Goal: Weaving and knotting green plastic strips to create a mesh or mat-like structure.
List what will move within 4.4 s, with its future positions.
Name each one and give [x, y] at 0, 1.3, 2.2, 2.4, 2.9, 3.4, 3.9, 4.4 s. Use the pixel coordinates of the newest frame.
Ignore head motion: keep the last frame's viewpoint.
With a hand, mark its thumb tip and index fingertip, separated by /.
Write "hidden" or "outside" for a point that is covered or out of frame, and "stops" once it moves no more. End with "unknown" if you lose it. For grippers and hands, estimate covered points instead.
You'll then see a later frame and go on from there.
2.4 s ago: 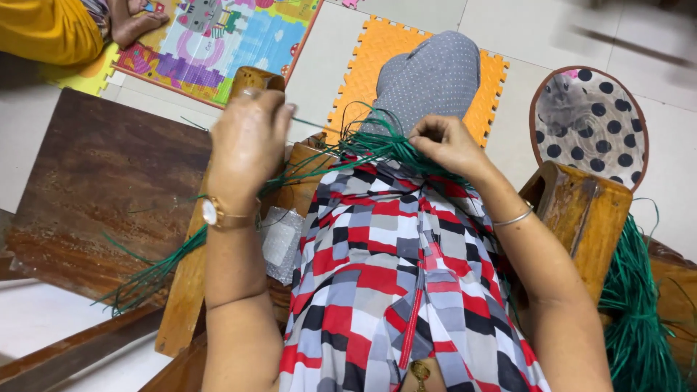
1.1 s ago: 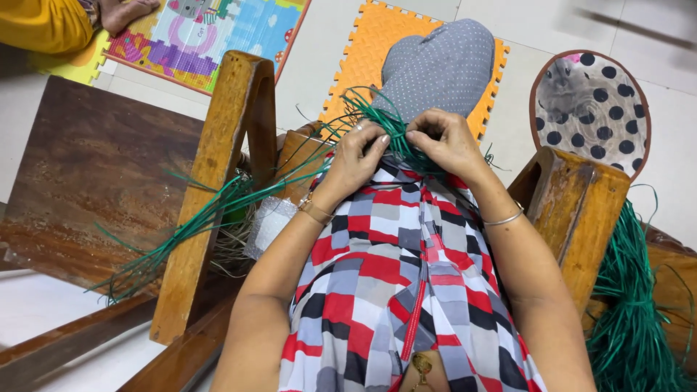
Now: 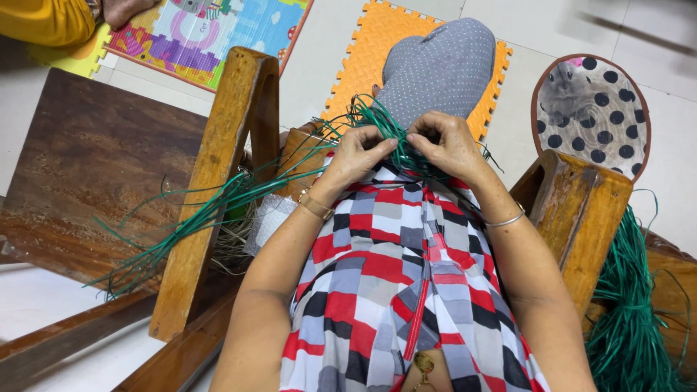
right hand: [410, 139]/[410, 136] [408, 144]/[408, 140] [402, 132]/[400, 129] [395, 137]/[396, 133] [403, 155]/[403, 154] [423, 148]/[427, 147] [409, 142]/[408, 145] [403, 128]/[401, 124]

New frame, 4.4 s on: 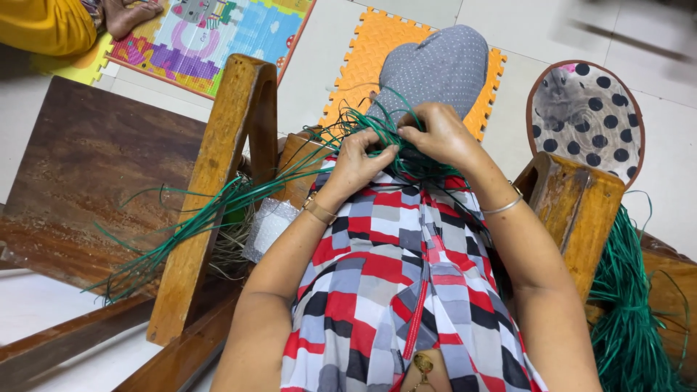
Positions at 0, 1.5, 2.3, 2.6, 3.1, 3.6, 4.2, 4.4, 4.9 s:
left hand: [392, 150]/[387, 153] [394, 146]/[392, 147] [395, 146]/[392, 146] [389, 145]/[390, 146] [391, 145]/[385, 151] [396, 144]/[391, 141] [356, 18]/[351, 17] outside/[311, 16] [383, 145]/[383, 146]
right hand: [399, 132]/[397, 128] [402, 156]/[415, 156] [409, 148]/[415, 141] [399, 169]/[401, 167] [601, 70]/[601, 59] [403, 169]/[415, 133] [399, 174]/[415, 180] [400, 174]/[415, 178] [396, 155]/[411, 146]

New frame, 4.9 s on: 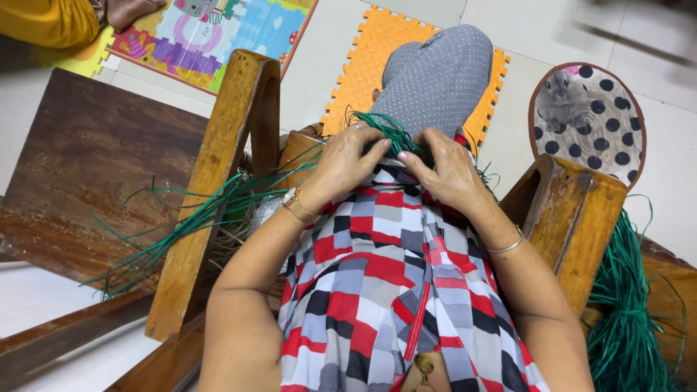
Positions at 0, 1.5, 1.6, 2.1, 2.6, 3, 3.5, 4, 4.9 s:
right hand: [401, 155]/[416, 145] [387, 147]/[391, 142] [385, 145]/[390, 141] [398, 155]/[394, 156] [395, 149]/[396, 146] [388, 145]/[390, 138] [395, 160]/[391, 159] [398, 144]/[396, 141] [391, 146]/[390, 140]

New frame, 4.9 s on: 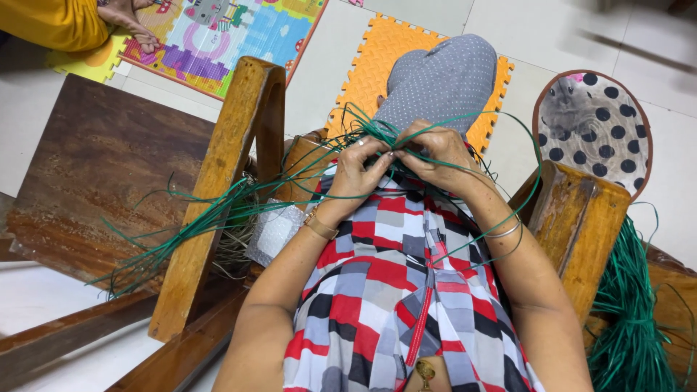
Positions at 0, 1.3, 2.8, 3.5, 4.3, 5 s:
green plastic strip weaving: [396, 150] [408, 161] [414, 160] [407, 161] [387, 149] [387, 149]
left hand: [394, 154]/[393, 154] [393, 147]/[381, 162] [397, 144]/[390, 150] [407, 140]/[395, 133] [265, 105]/[246, 113] [187, 147]/[189, 140]
right hand: [395, 151]/[395, 146] [409, 113]/[413, 107] [636, 154]/[633, 149] [400, 186]/[419, 175] [422, 161]/[433, 137] [286, 180]/[286, 175]

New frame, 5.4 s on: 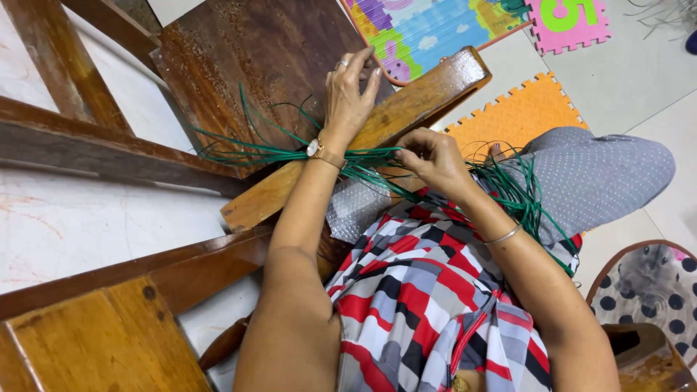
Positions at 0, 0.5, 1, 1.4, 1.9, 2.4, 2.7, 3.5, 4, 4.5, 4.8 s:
green plastic strip weaving: [514, 196] [514, 196] [514, 196] [514, 196] [514, 196] [514, 196] [527, 215] [531, 204] [542, 204] [545, 215] [540, 208]
single green plastic strip: [383, 150] [580, 117] outside [595, 225] [616, 236] [523, 150] [540, 191] [541, 203] [554, 206] outside [644, 258]
left hand: [377, 71]/[374, 50] [376, 70]/[378, 57] [420, 42]/[428, 22] [644, 210]/[650, 209] [618, 229]/[592, 245] [505, 26]/[463, 39] [534, 178]/[526, 173] [536, 206]/[534, 204] [554, 202]/[551, 203] [544, 198]/[534, 202] [539, 198]/[537, 200]
right hand: [396, 153]/[398, 154] [675, 111]/[679, 103] outside [571, 231]/[581, 224] [604, 239]/[609, 231] [582, 217]/[578, 220] [549, 208]/[548, 210] [553, 207]/[553, 207] [548, 215]/[554, 216] outside [553, 220]/[565, 203]

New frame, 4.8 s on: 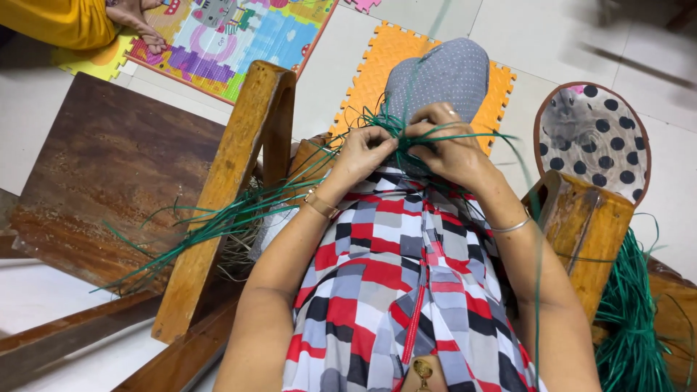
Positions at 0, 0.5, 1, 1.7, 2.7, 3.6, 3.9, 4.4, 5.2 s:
green plastic strip weaving: [405, 147] [397, 150] [391, 146] [399, 155] [405, 153] [401, 153] [410, 154] [402, 153] [406, 148]
single green plastic strip: [490, 135] [490, 128] [489, 128] [495, 130] [499, 140] [499, 148] [498, 145] [487, 146] [428, 190]
right hand: [412, 153]/[405, 136] [395, 141]/[397, 131] [400, 153]/[402, 149] [401, 142]/[405, 135] [404, 137]/[402, 138] [408, 149]/[404, 149] [401, 135]/[400, 131] [415, 151]/[422, 154] [386, 163]/[400, 152]

